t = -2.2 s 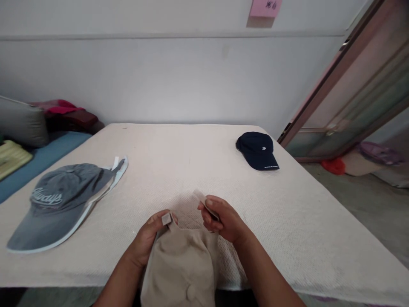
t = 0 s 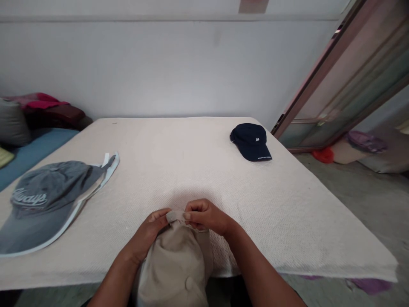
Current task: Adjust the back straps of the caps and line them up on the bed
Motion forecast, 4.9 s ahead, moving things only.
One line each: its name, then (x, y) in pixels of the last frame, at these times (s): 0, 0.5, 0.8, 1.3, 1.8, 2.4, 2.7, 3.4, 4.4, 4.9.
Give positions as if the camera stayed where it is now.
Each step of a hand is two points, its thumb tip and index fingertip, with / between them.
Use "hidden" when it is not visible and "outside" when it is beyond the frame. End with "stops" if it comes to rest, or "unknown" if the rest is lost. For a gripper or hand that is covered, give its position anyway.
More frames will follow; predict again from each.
left hand: (176, 216)/(176, 222) (169, 215)/(176, 216) (170, 214)/(176, 217) (177, 221)/(180, 222) (177, 220)/(180, 223) (181, 218)/(178, 231) (181, 219)/(178, 231) (179, 219)/(179, 225) stops

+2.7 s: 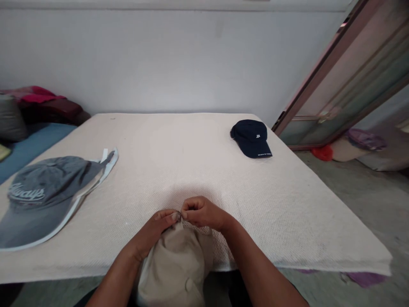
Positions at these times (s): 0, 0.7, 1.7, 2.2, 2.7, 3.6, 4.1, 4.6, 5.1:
left hand: (181, 214)/(177, 226) (179, 214)/(178, 220) (181, 215)/(180, 221) (177, 210)/(179, 218) (177, 212)/(179, 219) (179, 213)/(180, 219) (180, 212)/(181, 219) (179, 213)/(181, 217) (183, 218)/(182, 221)

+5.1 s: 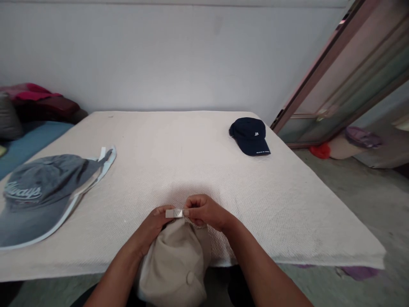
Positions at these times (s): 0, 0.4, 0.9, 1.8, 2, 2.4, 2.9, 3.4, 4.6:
left hand: (181, 215)/(180, 219) (178, 213)/(182, 214) (176, 212)/(180, 210) (176, 213)/(182, 211) (176, 213)/(179, 214) (179, 215)/(176, 220) (177, 214)/(178, 216) (178, 216)/(174, 219) (180, 219)/(179, 218)

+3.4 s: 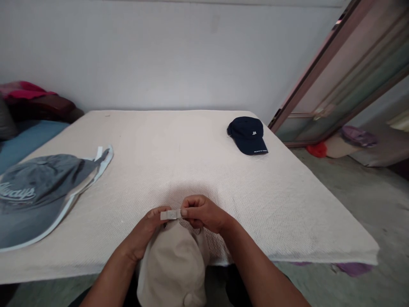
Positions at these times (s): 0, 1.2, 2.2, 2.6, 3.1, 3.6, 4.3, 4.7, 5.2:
left hand: (176, 215)/(171, 219) (178, 218)/(176, 217) (174, 220)/(171, 219) (174, 220)/(170, 219) (178, 220)/(174, 221) (177, 221)/(179, 217) (181, 225)/(184, 217) (163, 225)/(175, 217) (178, 220)/(183, 222)
right hand: (182, 213)/(187, 216) (180, 214)/(185, 217) (182, 217)/(186, 218) (180, 216)/(183, 217) (180, 217)/(185, 219) (178, 217)/(175, 212) (175, 223)/(178, 218) (177, 219)/(179, 216) (177, 220)/(177, 216)

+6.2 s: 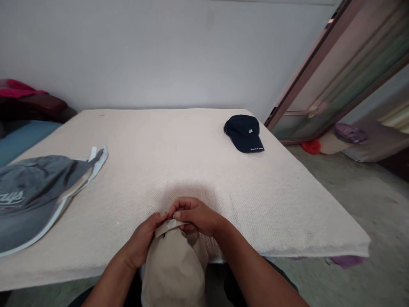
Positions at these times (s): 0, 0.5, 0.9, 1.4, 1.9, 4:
beige baseball cap: (174, 266) (177, 263) (178, 263) (177, 265) (169, 258) (167, 193)
left hand: (170, 214)/(179, 220) (173, 220)/(182, 224) (170, 216)/(177, 222) (173, 226)/(178, 231) (149, 209)/(151, 213) (159, 194)/(155, 179)
right hand: (174, 216)/(172, 215) (176, 211)/(174, 210) (178, 209)/(176, 208) (175, 210)/(176, 207) (174, 218)/(172, 221) (216, 178)/(203, 183)

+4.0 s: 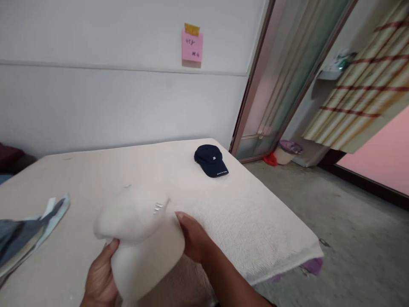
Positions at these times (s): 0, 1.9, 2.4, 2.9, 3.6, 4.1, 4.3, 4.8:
beige baseball cap: (141, 237) (184, 165) stops
gray cap with Always lettering: (16, 239) (16, 239) (16, 239) (16, 239) (16, 239) (16, 239) outside outside
left hand: (125, 242)/(123, 225) (152, 236)/(154, 230) (133, 243)/(137, 236) (26, 292)/(15, 291) outside outside outside outside
right hand: (179, 214)/(169, 221) (198, 171)/(197, 172) (193, 185)/(192, 182) (167, 221)/(167, 219) (163, 221)/(163, 219) stops

